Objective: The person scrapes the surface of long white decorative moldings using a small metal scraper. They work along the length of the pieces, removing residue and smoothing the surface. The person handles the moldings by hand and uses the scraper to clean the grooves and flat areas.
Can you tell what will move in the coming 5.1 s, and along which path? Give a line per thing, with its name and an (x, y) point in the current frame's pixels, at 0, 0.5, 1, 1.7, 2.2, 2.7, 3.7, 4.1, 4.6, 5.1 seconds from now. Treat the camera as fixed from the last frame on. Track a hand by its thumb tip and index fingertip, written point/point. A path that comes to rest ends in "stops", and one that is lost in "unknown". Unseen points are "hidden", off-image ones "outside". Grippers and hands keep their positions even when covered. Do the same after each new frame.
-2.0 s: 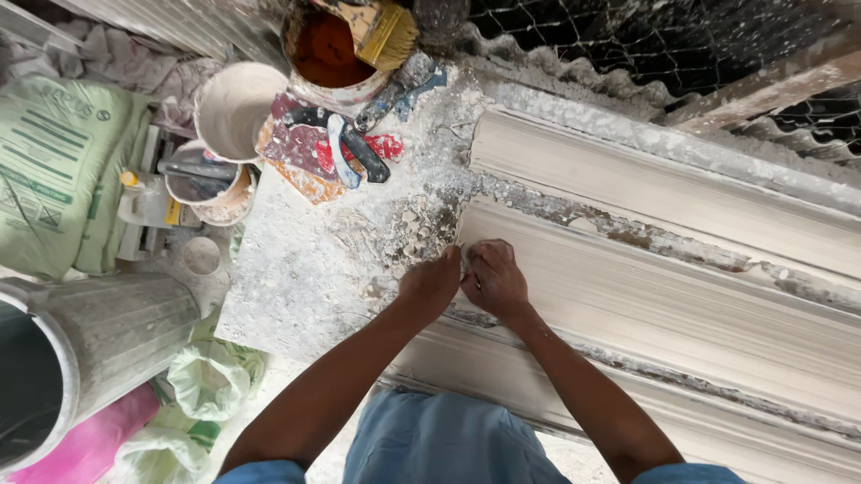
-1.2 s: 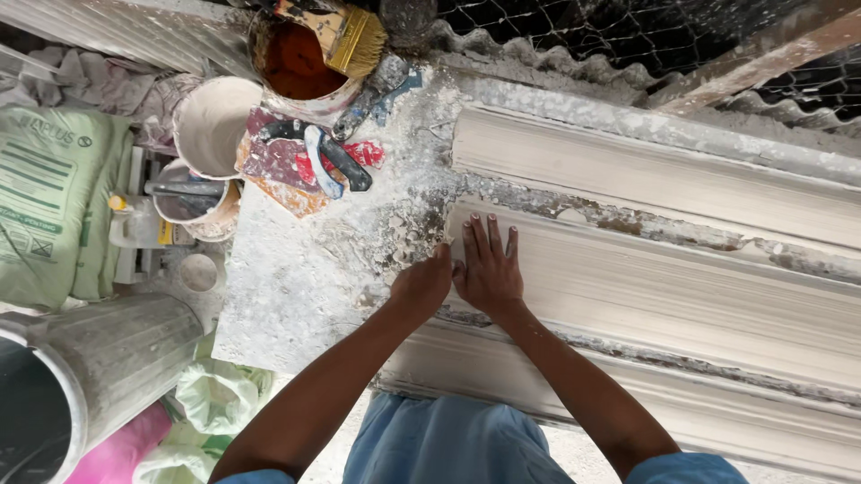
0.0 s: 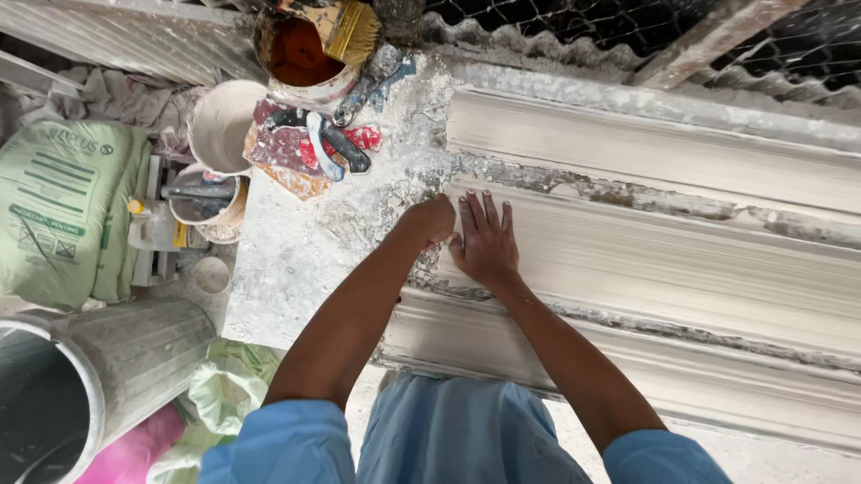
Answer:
small metal scraper with purple handle: (435, 231) (438, 223) (438, 214) (420, 219) (447, 231) (529, 232) (470, 195) (462, 212) (536, 206) (501, 197)
left hand: (446, 238)/(434, 216) (427, 248)/(428, 220) (431, 245)/(430, 219) (426, 213)/(413, 203) (435, 214)/(440, 208) (499, 252)/(498, 224) (465, 210)/(465, 198) (467, 225)/(465, 207) (542, 210)/(543, 202) (506, 212)/(512, 198)
right hand: (458, 236)/(466, 201) (463, 225)/(472, 191) (454, 240)/(465, 201) (463, 231)/(472, 195) (487, 233)/(489, 201) (551, 245)/(539, 227) (491, 229)/(491, 197) (650, 331)/(677, 307) (659, 337)/(689, 317) (635, 330)/(672, 312)

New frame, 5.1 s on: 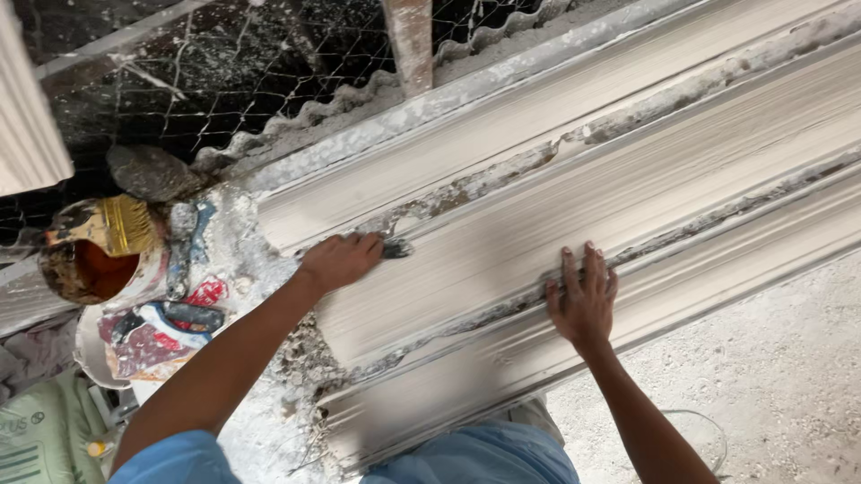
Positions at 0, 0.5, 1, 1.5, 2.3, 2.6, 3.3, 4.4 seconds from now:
small metal scraper with purple handle: (363, 250) (582, 136) (537, 154) (834, 34) outside outside outside outside
left hand: (375, 260)/(374, 243) (603, 148)/(589, 147) (547, 166)/(547, 147) (855, 39)/(843, 36) outside outside outside outside
right hand: (551, 281)/(569, 248) (525, 297)/(539, 259) (756, 193)/(767, 165) (751, 205)/(764, 170) outside outside outside outside

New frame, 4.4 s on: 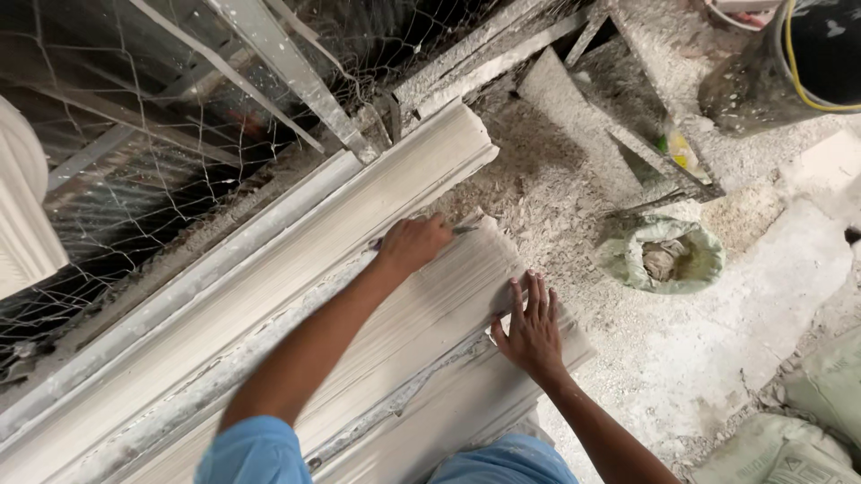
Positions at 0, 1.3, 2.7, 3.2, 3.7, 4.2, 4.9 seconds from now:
small metal scraper with purple handle: (433, 234) (588, 314) (570, 299) (578, 300) (564, 294) (584, 299) (550, 290)
left hand: (449, 234)/(438, 236) (439, 328)/(437, 305) (436, 270)/(426, 250) (436, 268)/(422, 249) stops
right hand: (494, 319)/(517, 278) (612, 342)/(598, 319) (581, 306)/(574, 293) (577, 307)/(571, 295) (579, 302)/(572, 288) (577, 302)/(569, 287) (559, 296)/(551, 282)

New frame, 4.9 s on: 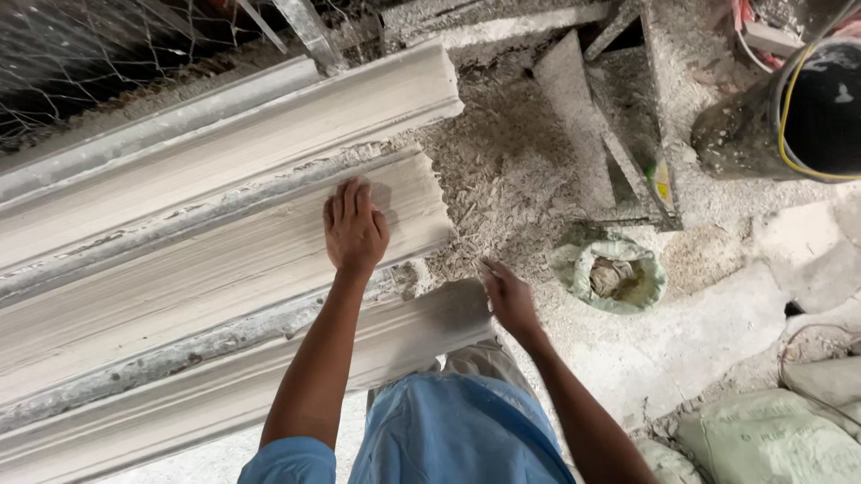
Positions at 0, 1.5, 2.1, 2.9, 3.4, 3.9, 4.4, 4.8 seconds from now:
small metal scraper with purple handle: (488, 268) (523, 247) (501, 237) (515, 239) (473, 225) (491, 213) (468, 208) (464, 196)
right hand: (495, 275)/(493, 260) (509, 256)/(505, 240) (495, 246)/(492, 235) (504, 244)/(502, 234) (483, 232)/(481, 226) (490, 224)/(488, 218) (477, 216)/(474, 215) (472, 207)/(470, 204)

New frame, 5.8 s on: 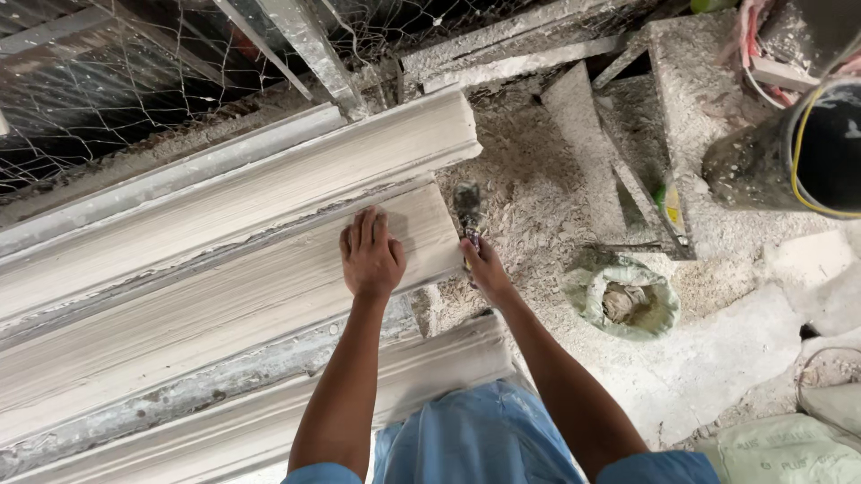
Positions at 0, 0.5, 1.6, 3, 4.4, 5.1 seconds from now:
small metal scraper with purple handle: (471, 234) (482, 251) outside (490, 457) (548, 383) (565, 370)
left hand: (392, 235)/(383, 211) (405, 250)/(397, 228) (350, 435)/(344, 435) (450, 356)/(456, 335) (451, 343)/(464, 323) (456, 342)/(467, 322)
right hand: (459, 228)/(453, 242) (474, 260)/(476, 258) outside (478, 478)/(494, 454) (555, 397)/(549, 384) (552, 370)/(549, 356)

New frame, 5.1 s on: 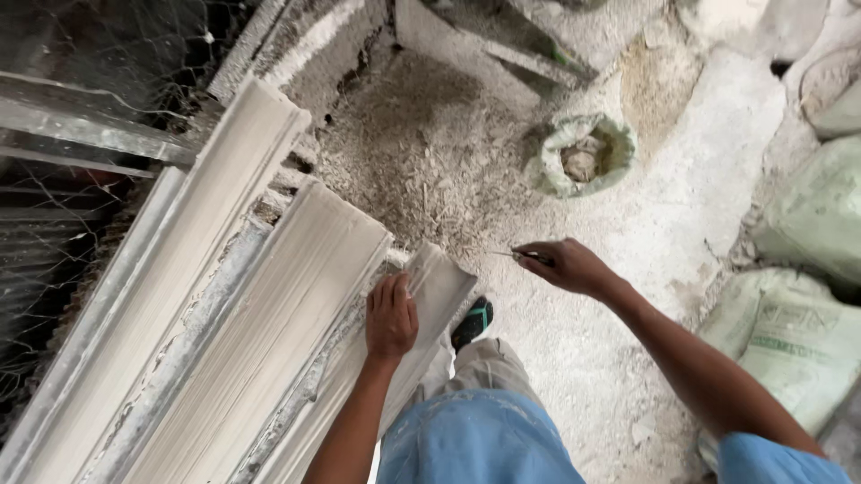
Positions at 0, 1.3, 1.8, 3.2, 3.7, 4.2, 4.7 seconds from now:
small metal scraper with purple handle: (519, 254) (508, 214) outside outside outside outside outside
left hand: (409, 296)/(406, 274) (417, 272)/(413, 249) outside outside outside outside outside
right hand: (505, 262)/(501, 254) (507, 234)/(514, 218) outside outside outside stops

